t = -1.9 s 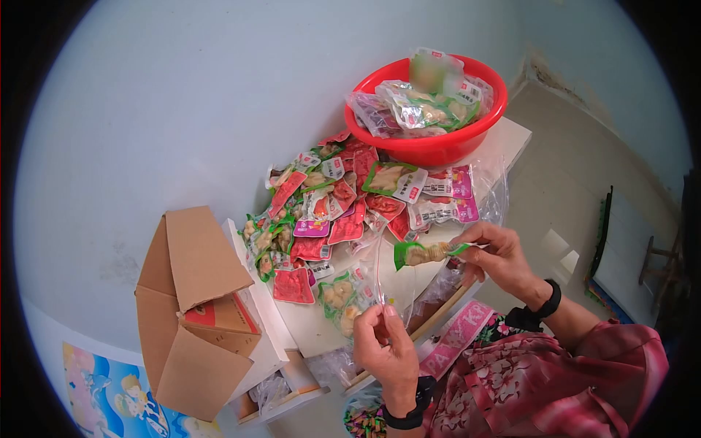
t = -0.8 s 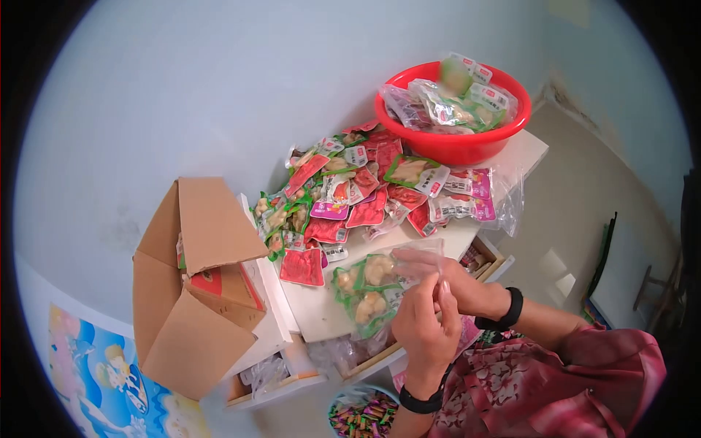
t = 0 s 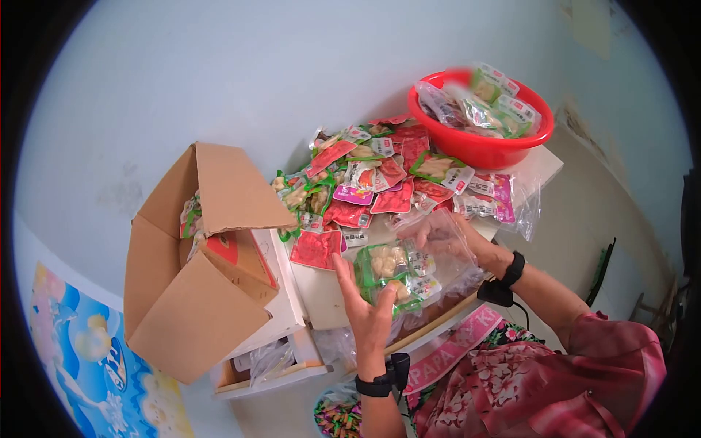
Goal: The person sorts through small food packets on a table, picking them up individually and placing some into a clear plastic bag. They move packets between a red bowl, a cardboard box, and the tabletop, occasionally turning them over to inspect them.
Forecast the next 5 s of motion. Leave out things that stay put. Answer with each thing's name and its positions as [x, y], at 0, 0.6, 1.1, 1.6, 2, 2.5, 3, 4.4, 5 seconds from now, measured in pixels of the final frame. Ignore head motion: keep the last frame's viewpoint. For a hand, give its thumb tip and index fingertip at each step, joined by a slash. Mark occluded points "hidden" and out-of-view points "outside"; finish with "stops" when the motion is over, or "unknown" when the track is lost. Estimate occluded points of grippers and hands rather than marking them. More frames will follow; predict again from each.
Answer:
clear zip bag of green packets: [407, 270] [406, 259] [405, 258] [394, 265] [384, 246] [416, 242] [402, 240] [398, 251] [411, 248]
left hand: [390, 285]/[336, 254] [384, 275]/[363, 254] [382, 279]/[360, 260] [384, 283]/[357, 265] [403, 287]/[342, 278] [431, 267]/[362, 232] [418, 275]/[390, 257] [417, 277]/[396, 253] [409, 276]/[379, 247]
right hand: [422, 249]/[423, 247] [444, 234]/[442, 218] [433, 249]/[442, 207] [422, 240]/[428, 235] [401, 211]/[387, 204] [427, 216]/[423, 215] [455, 236]/[448, 187] [487, 155]/[459, 124] [429, 224]/[434, 227]

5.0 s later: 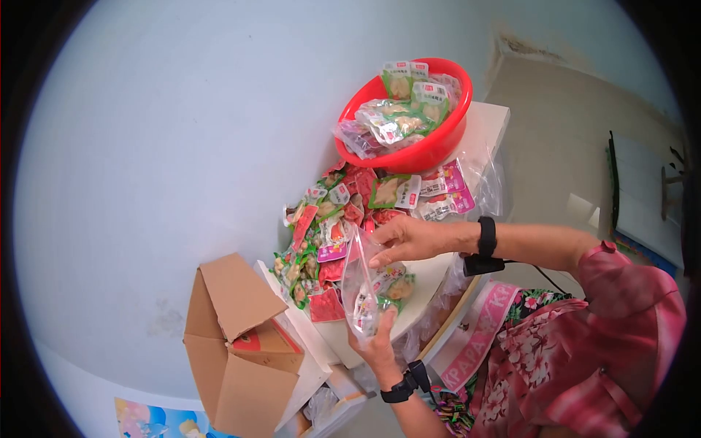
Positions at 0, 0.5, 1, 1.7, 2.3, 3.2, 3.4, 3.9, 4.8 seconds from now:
clear zip bag of green packets: [376, 287] [369, 294] [384, 300] [362, 300] [366, 142] [410, 114] stops
left hand: [387, 308]/[354, 295] [332, 320]/[344, 317] [367, 308]/[328, 294] [335, 307]/[343, 313] [318, 150]/[334, 154] [358, 193]/[336, 187] [338, 301]/[322, 295] [406, 350]/[399, 344] [399, 350]/[397, 347]
right hand: [375, 266]/[385, 262] [357, 260]/[379, 260] [379, 274]/[391, 268] [402, 247]/[405, 254] [412, 265]/[412, 266] [420, 270]/[417, 268] [419, 269]/[415, 266] [414, 273]/[411, 269] [409, 271]/[407, 270]

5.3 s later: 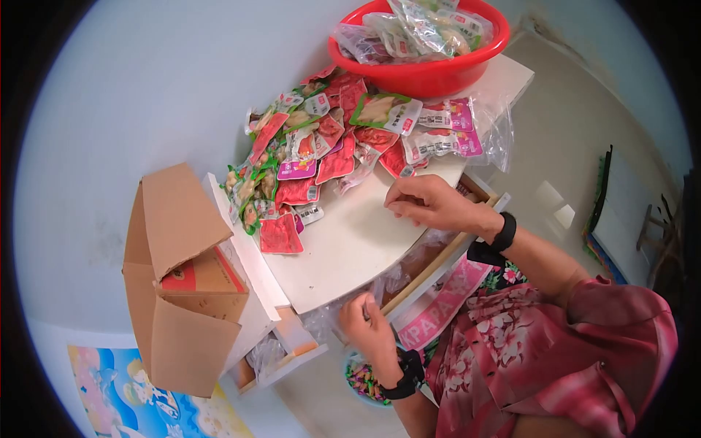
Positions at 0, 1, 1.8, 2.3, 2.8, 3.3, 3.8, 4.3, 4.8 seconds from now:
clear zip bag: [332, 318] [338, 271] [375, 268] [392, 299] [418, 283] [382, 269] [344, 248] [328, 254] [324, 245]
left hand: [370, 300]/[364, 297] [300, 352]/[305, 342] [443, 262]/[439, 252] [404, 290]/[360, 272] [381, 314]/[366, 315] [330, 312]/[333, 306] [307, 326]/[274, 322] [372, 216]/[354, 225] [378, 218]/[368, 231]
right hand: [396, 211]/[394, 208] [402, 239]/[391, 223] [401, 232]/[392, 215] [410, 246]/[382, 235] [406, 215]/[412, 219] [416, 203]/[411, 211] [375, 184]/[387, 187] [354, 193]/[352, 184] [358, 170]/[353, 162]

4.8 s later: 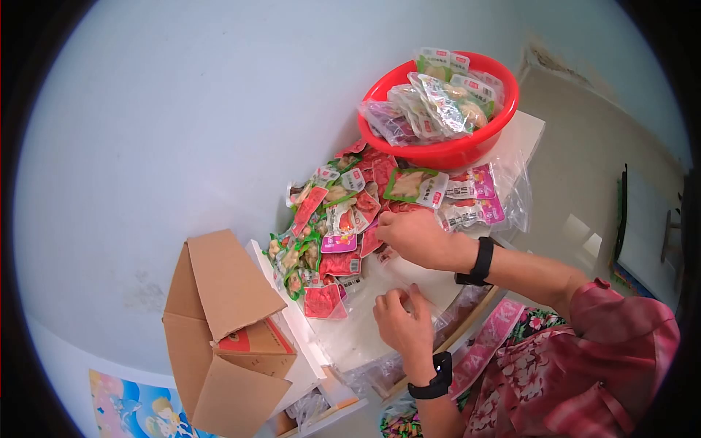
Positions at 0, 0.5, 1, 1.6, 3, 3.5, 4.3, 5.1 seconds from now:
clear zip bag: [367, 312] [392, 315] [397, 313] [403, 305] [407, 303] [399, 304] [406, 306] [380, 336]
red snack packet: [371, 238] [437, 260] [446, 279] [457, 260] [389, 306] [382, 310] [386, 310] hidden
red snack packet: [401, 208] [401, 208] [401, 208] [401, 208] [401, 208] [408, 214] [445, 254] [383, 324]
left hand: [414, 287]/[406, 298] [410, 300]/[407, 302] [415, 298]/[410, 302] [426, 287]/[420, 291] [412, 297]/[411, 299] [414, 298]/[412, 299] [416, 301]/[414, 302] [416, 304]/[413, 303]
right hand: [395, 245]/[390, 239] [478, 271]/[464, 266] [469, 265]/[460, 236] [492, 265]/[491, 236] [429, 259]/[420, 245] [429, 222]/[429, 219] [483, 234]/[484, 238] [428, 314]/[436, 310]

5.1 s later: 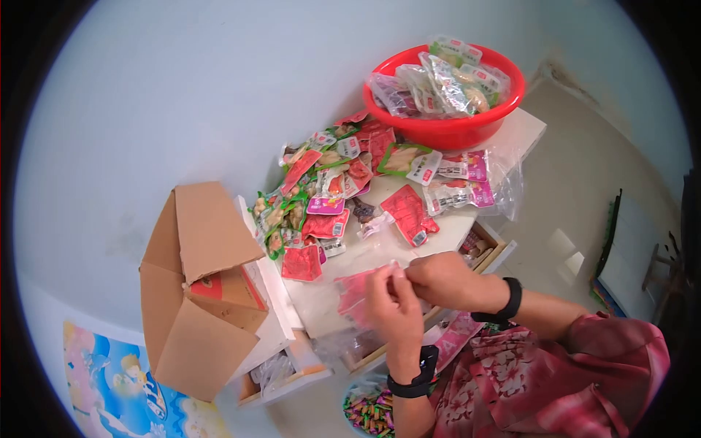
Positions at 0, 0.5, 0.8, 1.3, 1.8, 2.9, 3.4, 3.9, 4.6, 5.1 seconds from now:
clear zip bag: [356, 298] [352, 294] [355, 290] [358, 287] [367, 280] [361, 285] [349, 277] [352, 271] [368, 268] [376, 260]
red snack packet: [410, 215] [407, 214] [421, 247] [426, 257] [436, 278] [423, 245] [359, 263] [358, 260] [355, 272] hidden
red snack packet: [301, 263] [301, 263] [301, 263] [301, 263] [301, 263] [301, 263] [301, 263] [301, 263] [297, 259] [386, 249]
left hand: [396, 270]/[393, 270] [375, 259]/[375, 259] [371, 254]/[373, 254] [380, 257]/[374, 252] [413, 301]/[410, 285] [397, 279]/[391, 279] [398, 263]/[394, 256] [411, 238]/[408, 230] [310, 269]/[301, 268] [413, 286]/[406, 284]
right hand: [406, 286]/[415, 282] [436, 237]/[417, 224] [444, 286]/[424, 265] [453, 271]/[436, 263] [458, 285]/[450, 276] [449, 237]/[441, 231] [387, 261]/[376, 250] [404, 249]/[398, 240] [410, 239]/[403, 234] [445, 283]/[417, 251]

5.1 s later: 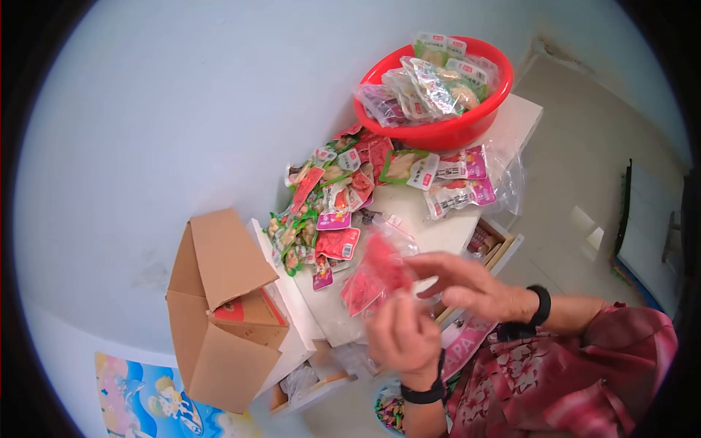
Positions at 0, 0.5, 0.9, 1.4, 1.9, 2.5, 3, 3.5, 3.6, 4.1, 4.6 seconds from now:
clear zip bag: [372, 276] [372, 276] [380, 273] [377, 273] [377, 281] [372, 281] [385, 275] [391, 273] [377, 268] [377, 268] [369, 277]
red snack packet: [386, 263] [444, 201] [426, 224] [395, 267] [396, 281] [379, 292] [385, 288] [388, 284] [388, 283] [391, 278] hidden
red snack packet: [336, 243] [336, 243] [336, 243] [336, 243] [336, 243] [336, 243] [358, 251] [394, 263] [431, 274] [462, 233] [426, 239]
left hand: [409, 297]/[403, 296] [410, 296]/[405, 288] [387, 302]/[372, 290] [389, 316]/[351, 281] [370, 323]/[319, 307] [338, 293]/[314, 277] [335, 246]/[333, 239] [369, 292]/[371, 276] [405, 307]/[412, 300] [414, 283]/[389, 274] [408, 276]/[403, 278]
right hand: [439, 293]/[413, 263] [468, 185]/[460, 186] [428, 209]/[428, 207] [395, 242]/[399, 240] [409, 244]/[408, 240] [409, 237]/[406, 235] [415, 249]/[410, 247] [432, 211]/[414, 227] [430, 218]/[411, 234] [486, 206]/[481, 197] [459, 229]/[456, 227]

